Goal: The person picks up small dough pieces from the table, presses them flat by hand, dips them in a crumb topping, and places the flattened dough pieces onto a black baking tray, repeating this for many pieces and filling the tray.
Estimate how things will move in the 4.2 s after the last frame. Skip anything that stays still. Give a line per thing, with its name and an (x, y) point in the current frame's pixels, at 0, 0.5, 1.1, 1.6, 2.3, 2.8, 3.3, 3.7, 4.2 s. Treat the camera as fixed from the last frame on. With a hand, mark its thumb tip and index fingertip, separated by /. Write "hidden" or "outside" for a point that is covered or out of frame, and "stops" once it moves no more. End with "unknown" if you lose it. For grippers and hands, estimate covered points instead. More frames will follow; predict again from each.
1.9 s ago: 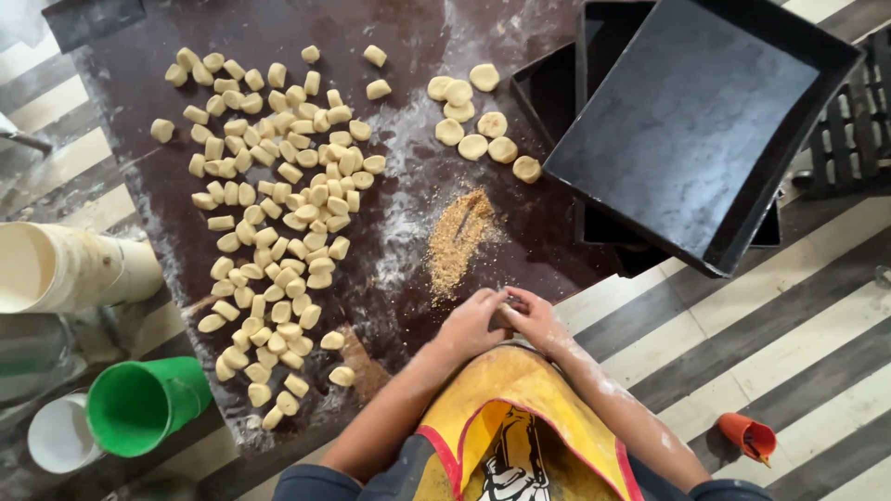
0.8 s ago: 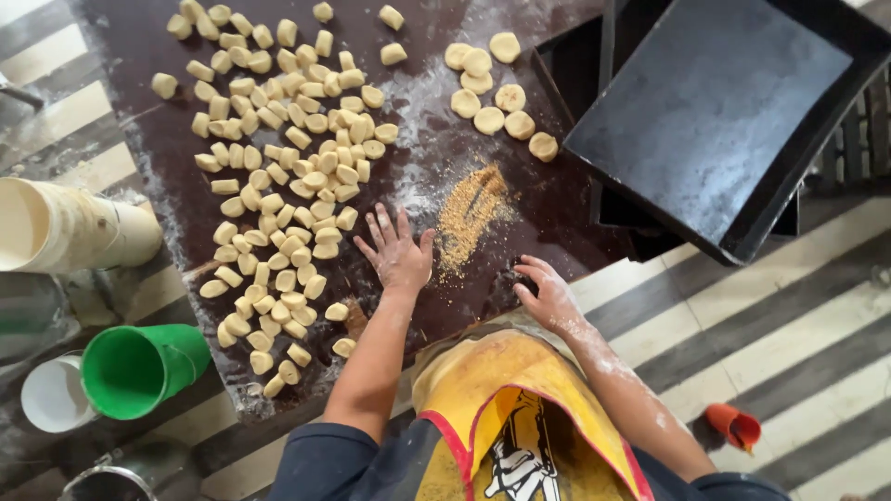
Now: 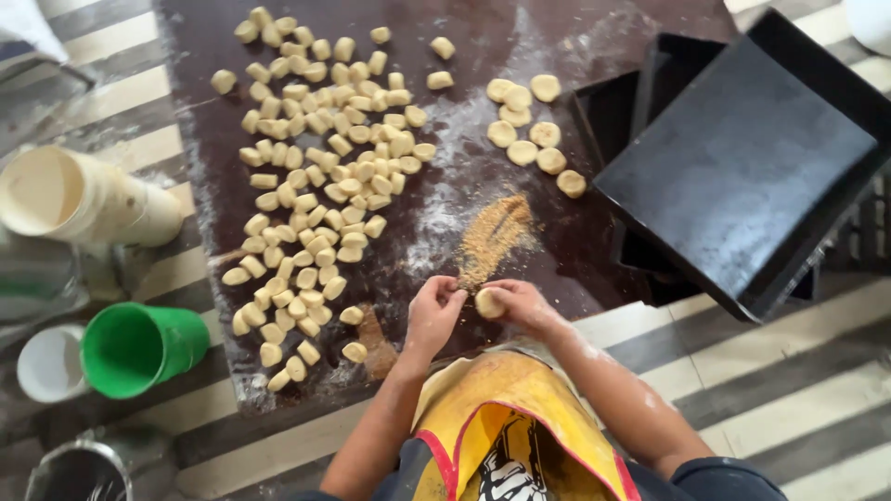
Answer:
small dough piece: (489, 302) (505, 112) stops
small dough piece: (355, 352) (352, 346) (481, 272) (420, 299) (435, 299) (482, 293) (533, 65) stops
left hand: (464, 295)/(454, 287) (365, 351)/(344, 335) (484, 279)/(480, 257) (435, 291)/(411, 268) (439, 257)/(426, 244) (478, 288)/(472, 280) (396, 299)/(383, 291) (354, 309)/(336, 298) (458, 246)/(455, 231)
right hand: (494, 283)/(483, 281) (496, 227)/(494, 220) (563, 296)/(560, 287) (545, 299)/(540, 291) (537, 301)/(531, 293) (500, 280)/(486, 281) (522, 149)/(523, 141) (407, 254)/(400, 248) (530, 296)/(535, 284)

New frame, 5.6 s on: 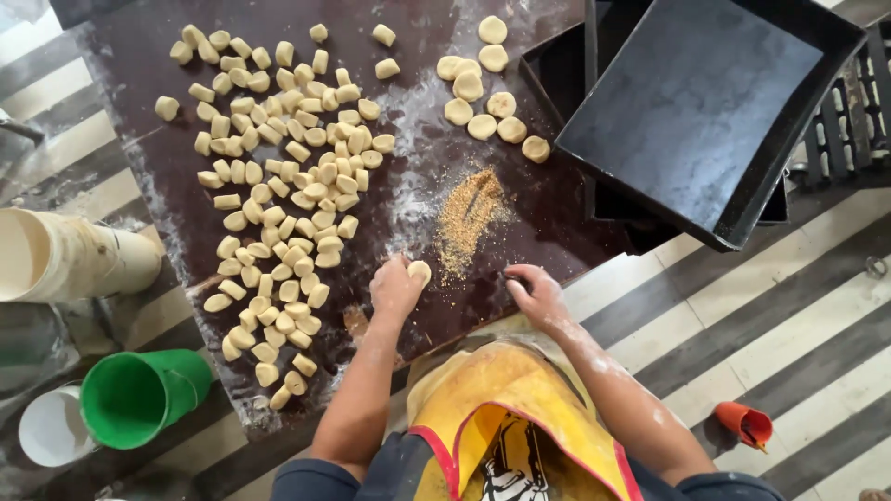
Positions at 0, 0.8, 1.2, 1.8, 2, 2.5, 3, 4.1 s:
small dough piece: (418, 274) (411, 132) stops
small dough piece: (303, 365) hidden hidden (343, 377) (378, 325) (430, 267) hidden (479, 258)
small dough piece: (299, 338) (299, 338) (319, 330) (350, 317) (465, 307) (524, 313) (512, 309) (534, 314)
left hand: (418, 269)/(404, 256) (316, 367)/(298, 361) (316, 382)/(295, 371) (355, 376)/(338, 363) (384, 328)/(371, 313) (436, 273)/(426, 258) (408, 257)/(377, 235) (483, 253)/(478, 239)
right hand: (512, 278)/(511, 266) (411, 208)/(411, 198) (305, 367)/(277, 363) (348, 316)/(340, 312) (464, 301)/(456, 298) (530, 309)/(525, 306) (517, 309)/(519, 303) (538, 304)/(530, 298)

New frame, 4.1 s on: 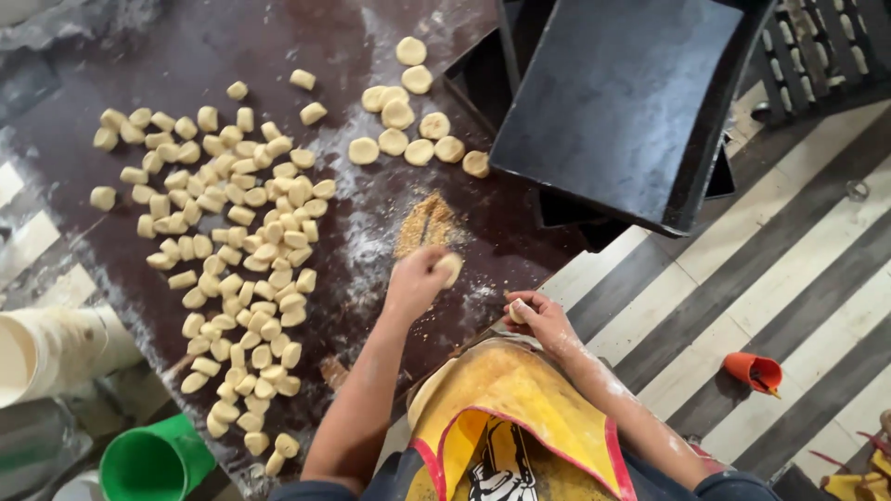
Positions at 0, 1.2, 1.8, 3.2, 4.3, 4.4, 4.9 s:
small dough piece: (447, 270) (508, 171) stops
small dough piece: (518, 310) hidden hidden (368, 176) stops
small dough piece: (274, 463) (274, 463) (274, 463) (274, 463) (375, 353) (374, 351) (398, 280)
left hand: (448, 264)/(442, 251) (422, 282)/(412, 265) (368, 301)/(343, 287) (327, 363)/(305, 354) (379, 352)/(371, 336) (387, 350)/(361, 338) (405, 285)/(391, 271)
right hand: (518, 300)/(510, 295) (484, 262)/(482, 251) (486, 269)/(483, 263) (487, 255)/(484, 254) (489, 274)/(484, 268) (504, 281)/(499, 272) (522, 292)/(517, 277)

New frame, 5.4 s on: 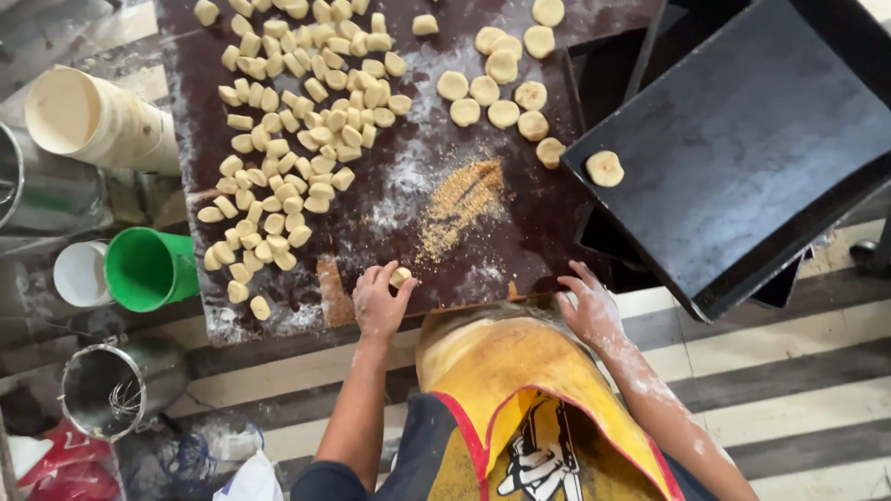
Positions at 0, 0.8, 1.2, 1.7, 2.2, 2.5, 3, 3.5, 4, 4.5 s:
small dough piece: (400, 277) (405, 281) (439, 267) (700, 218) (677, 214) stops
small dough piece: (260, 308) (260, 308) (260, 308) (260, 308) (260, 308) (265, 318) (380, 265) (439, 216) (571, 237) (721, 261)
left hand: (410, 279)/(393, 264) (394, 246)/(375, 235) (445, 271)/(435, 264) (695, 245)/(704, 230) (384, 291)/(376, 282) (289, 328)/(260, 305) (388, 265)/(384, 250) (445, 223)/(436, 204) (415, 218)/(392, 190) (397, 216)/(392, 206)
right hand: (559, 297)/(562, 281) (564, 299)/(566, 283) (570, 297)/(571, 281) (581, 298)/(584, 279) (568, 301)/(579, 265) (543, 315)/(570, 258) (527, 321)/(569, 255) stops

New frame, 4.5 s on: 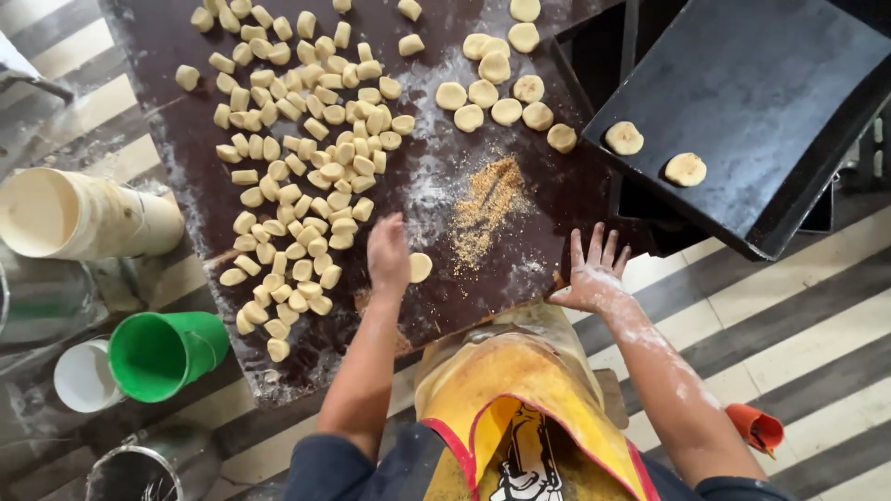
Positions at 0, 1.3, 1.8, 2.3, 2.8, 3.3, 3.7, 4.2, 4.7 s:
small dough piece: (320, 305) (320, 305) (320, 305) (320, 295) (419, 246) (420, 252) (419, 255) (417, 260) (447, 246)
left hand: (408, 226)/(400, 218) (628, 251)/(629, 244) (336, 305)/(305, 295) (341, 287)/(300, 289) (424, 253)/(412, 236) (435, 254)/(421, 236) (426, 217)/(396, 192) (412, 225)/(393, 210) (451, 243)/(442, 236)
right hand: (548, 301)/(578, 227) (552, 266)/(571, 219) (554, 291)/(572, 222) (542, 289)/(569, 225) (547, 288)/(571, 226) (552, 300)/(566, 231) stops

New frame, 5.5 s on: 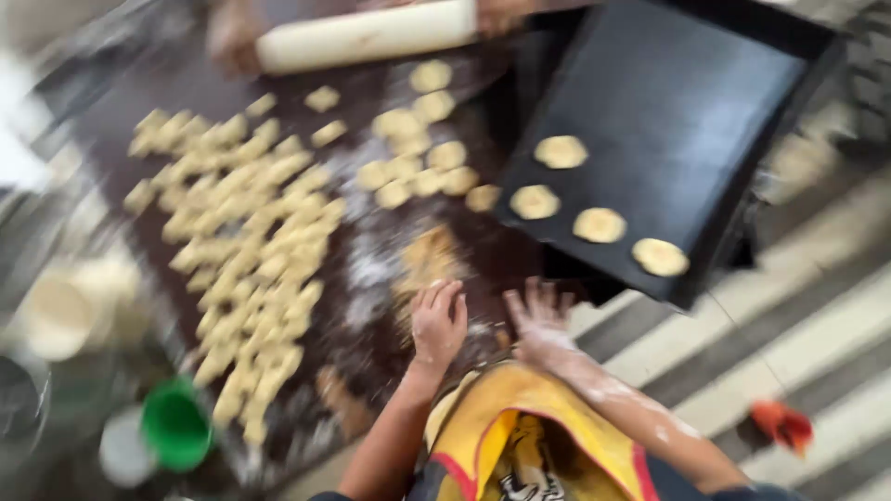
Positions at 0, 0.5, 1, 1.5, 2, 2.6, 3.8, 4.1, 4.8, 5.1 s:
small dough piece: (255, 433) (238, 419) (262, 408) (391, 249) (342, 348) hidden (547, 227) (615, 197) (614, 179) (614, 179)
left hand: (457, 295)/(456, 282) (248, 426)/(211, 416) (271, 407)/(253, 397) (393, 257)/(380, 241) (335, 345)/(315, 328) (342, 308)/(321, 291) (555, 232)/(549, 218) (615, 225)/(620, 200) (486, 256)/(477, 229) (270, 349)/(242, 342)
right hand: (514, 347)/(513, 290) (507, 344)/(513, 281) (496, 353)/(500, 290) (496, 352)/(496, 291) (499, 356)/(503, 296) (491, 347)/(498, 290) (508, 357)/(500, 307) (510, 351)/(495, 311) (510, 347)/(489, 299) (506, 335)/(489, 284)

